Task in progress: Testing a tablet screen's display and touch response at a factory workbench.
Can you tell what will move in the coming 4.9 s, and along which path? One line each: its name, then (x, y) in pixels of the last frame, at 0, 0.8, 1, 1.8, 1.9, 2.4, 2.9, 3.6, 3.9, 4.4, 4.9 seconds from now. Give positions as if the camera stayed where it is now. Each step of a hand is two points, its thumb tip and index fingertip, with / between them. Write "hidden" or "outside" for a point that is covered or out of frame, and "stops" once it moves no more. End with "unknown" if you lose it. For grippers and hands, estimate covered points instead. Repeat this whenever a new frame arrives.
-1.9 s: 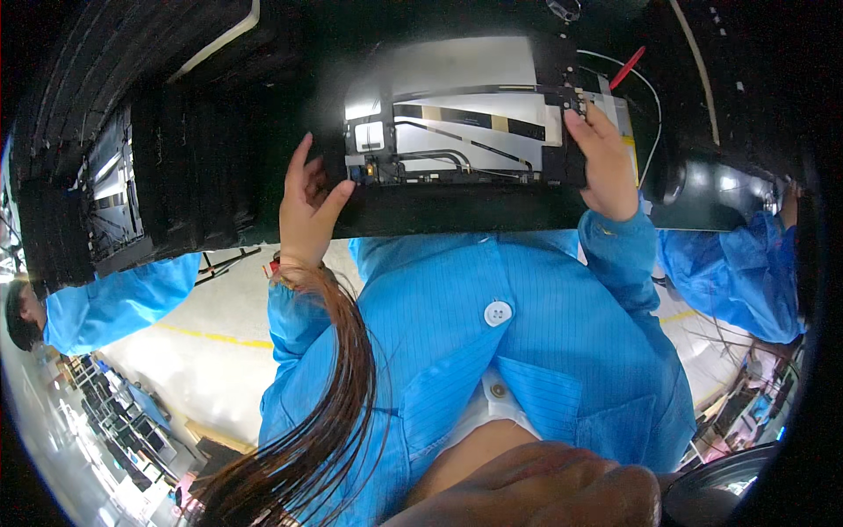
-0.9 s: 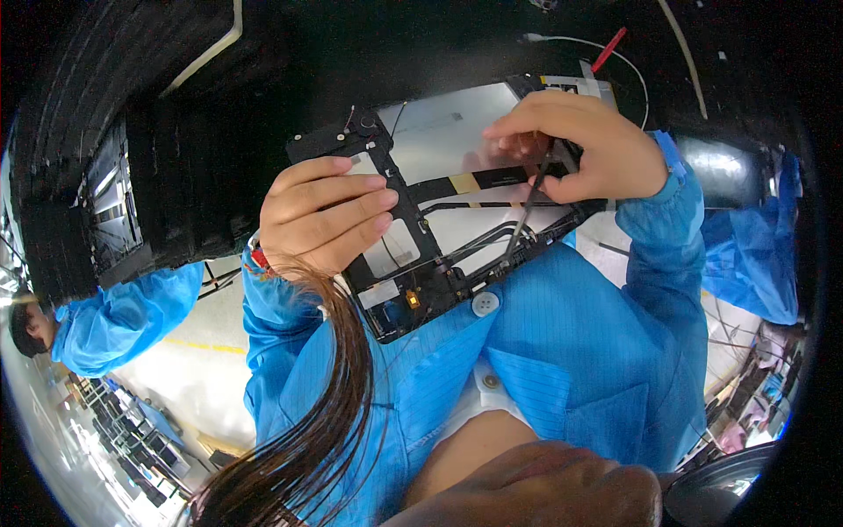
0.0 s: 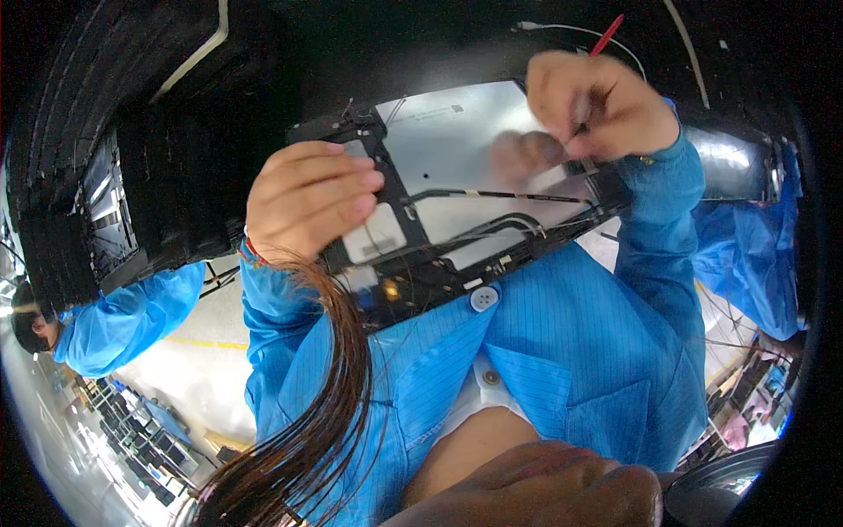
tablet screen assembly: (454, 191) (420, 110) (418, 121) (399, 117) (399, 112) (419, 105) (419, 105) (419, 105) (419, 105) (419, 105) (432, 108)
left hand: (364, 216)/(372, 195) (326, 100)/(336, 100) (327, 107)/(323, 113) (505, 151)/(509, 119) (507, 141)/(507, 108) (547, 123)/(546, 115) (530, 121)/(526, 114) (532, 123)/(528, 116) (533, 124)/(529, 117) (535, 123)/(533, 111) (446, 57)/(426, 32)
right hand: (567, 155)/(535, 125) (580, 63)/(572, 57) (570, 73)/(563, 64) (582, 82)/(576, 70) (581, 93)/(573, 82) (569, 110)/(566, 101) (569, 105)/(563, 94) (562, 112)/(559, 97) (558, 117)/(562, 102) (555, 112)/(563, 102) (532, 86)/(529, 65)

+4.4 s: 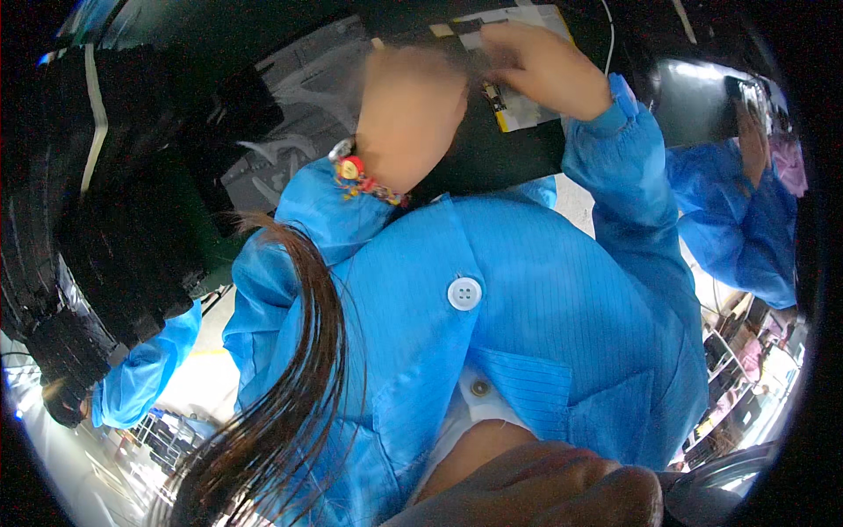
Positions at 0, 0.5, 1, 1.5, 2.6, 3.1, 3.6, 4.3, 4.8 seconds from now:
left hand: (461, 93)/(456, 78) (336, 46)/(310, 22) (464, 68)/(460, 41) (448, 75)/(443, 58) (450, 72)/(452, 59) (450, 73)/(453, 62) (424, 94)/(436, 46) (223, 179)/(218, 153) (156, 191)/(178, 134)
right hand: (487, 70)/(495, 56) (448, 48)/(442, 22) (487, 53)/(457, 31) (483, 36)/outside (484, 34)/(466, 16) (490, 53)/(473, 38) (480, 54)/(468, 37) (526, 24)/(519, 12) (531, 27)/(520, 11)

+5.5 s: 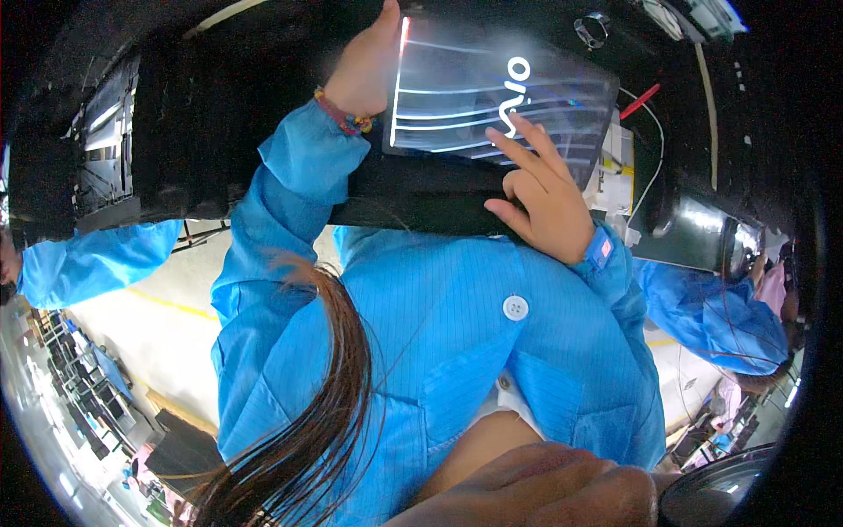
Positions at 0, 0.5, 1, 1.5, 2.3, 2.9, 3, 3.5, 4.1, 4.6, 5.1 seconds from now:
tablet screen assembly: (494, 99) (485, 83) (468, 94) (514, 82) (474, 88) (476, 97) (477, 96) (481, 94) (495, 98) (473, 105) (467, 102)
clear protective film: hidden hidden hidden hidden hidden hidden hidden (482, 92) (543, 107) (614, 132) (609, 130)
left hand: (385, 10)/(424, 25) outside/(428, 13) (378, 3)/(421, 11) (417, 68)/(426, 47) (348, 3)/(407, 10) (351, 9)/(402, 13) (350, 7)/(407, 12) (382, 40)/(397, 22) (397, 15)/(424, 28) (344, 11)/(388, 25) (337, 19)/(364, 17)
right hand: (490, 208)/(519, 192) (455, 189)/(477, 176) outside (383, 95)/(375, 81) (445, 126)/(418, 97) (560, 43)/(576, 61) (548, 86)/(557, 53) (561, 126)/(577, 106) (612, 60)/(619, 76) (680, 93)/(696, 98) (667, 87)/(681, 88)

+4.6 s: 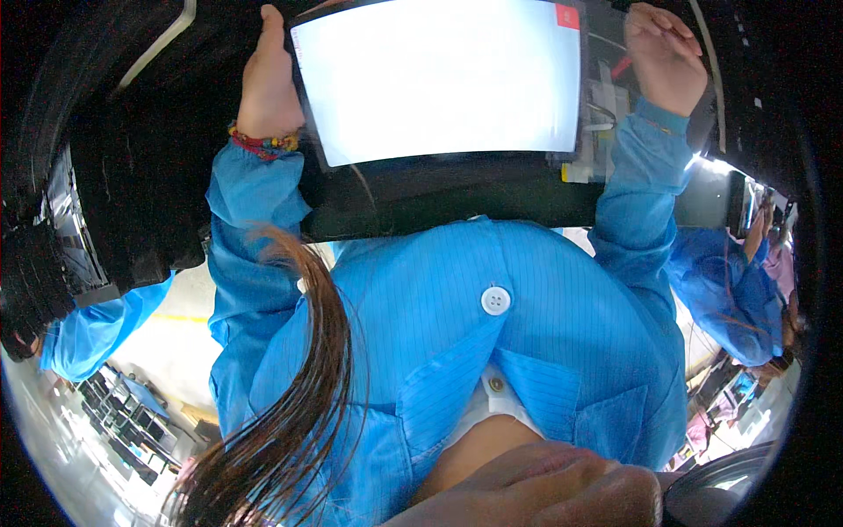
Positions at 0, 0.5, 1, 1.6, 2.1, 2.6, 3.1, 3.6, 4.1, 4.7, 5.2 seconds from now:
clear protective film: (609, 95) (603, 97) (599, 98) (588, 103) (563, 97) (438, 166) (424, 168) (435, 108) (432, 73) hidden hidden
left hand: (266, 15)/(324, 14) (267, 23)/(298, 10) (266, 27)/(289, 10) outside outside outside outside (250, 18)/(320, 3) outside stops
right hand: (683, 48)/(702, 54) (670, 44)/(687, 46) (652, 45)/(654, 45) (647, 55)/(646, 53) (643, 67)/(644, 58) (490, 174)/(466, 158) (414, 211)/(381, 196) (421, 179)/(387, 150) (417, 108)/(404, 44) (573, 135)/(568, 122) (569, 145)/(564, 134)

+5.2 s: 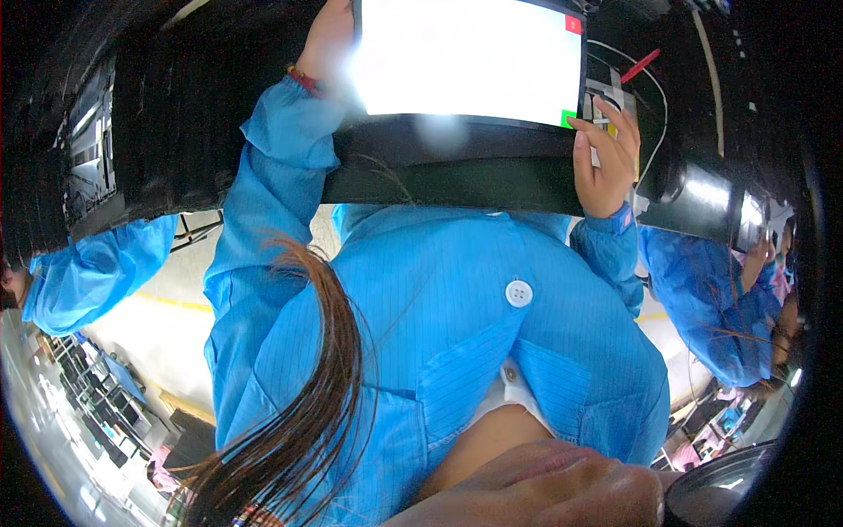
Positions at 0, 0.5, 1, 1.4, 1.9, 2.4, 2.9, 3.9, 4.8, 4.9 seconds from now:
tablet screen assembly: (468, 59) (469, 59) (468, 59) (458, 61) (442, 63) (429, 62) (420, 63) (448, 58) (442, 56) (440, 56)
left hand: outside outside outside outside outside outside/(367, 3) outside/(352, 5) outside outside outside
right hand: (580, 133)/(575, 123) (511, 135)/(514, 132) (507, 129)/(507, 118) (578, 51)/(584, 35) (590, 64)/(584, 47) (585, 78)/(577, 75) (569, 76)/(565, 69) (665, 159)/(675, 145) (561, 78)/(569, 60) (573, 67)/(582, 53)

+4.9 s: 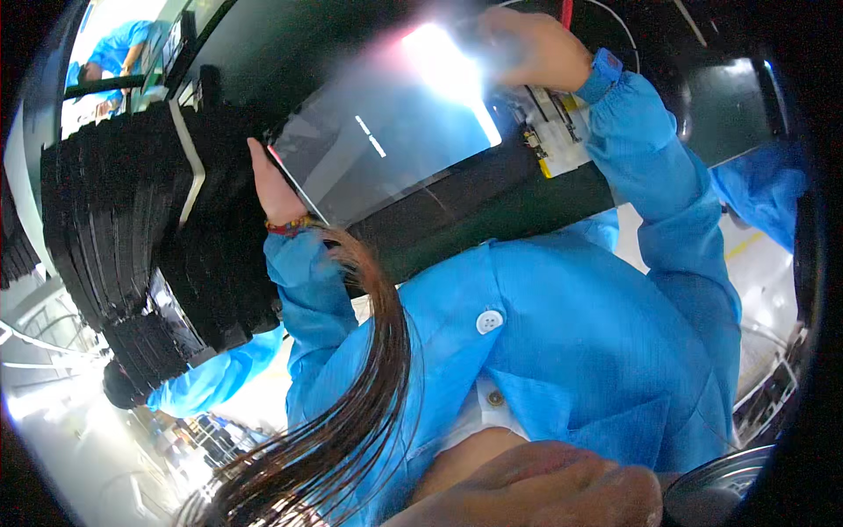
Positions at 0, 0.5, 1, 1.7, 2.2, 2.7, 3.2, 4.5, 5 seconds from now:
tablet screen assembly: (385, 129) (383, 132) (383, 130) (394, 119) (391, 122) (399, 120) (396, 129) stops
left hand: (251, 141)/(299, 121) (248, 143)/(292, 121) (252, 139)/(296, 117) (261, 129)/(309, 110) (258, 132)/(309, 111) (264, 126)/(316, 108) (264, 133)/(308, 115) (257, 134)/(308, 117) (251, 141)/(297, 124)
right hand: (485, 68)/(488, 42) (489, 68)/(490, 68) (480, 75)/(480, 69) (644, 61)/(653, 41) (608, 92)/(612, 60) (538, 48)/(511, 14) (517, 72)/(503, 40) (493, 44)/(495, 36) (496, 76)/(501, 73)

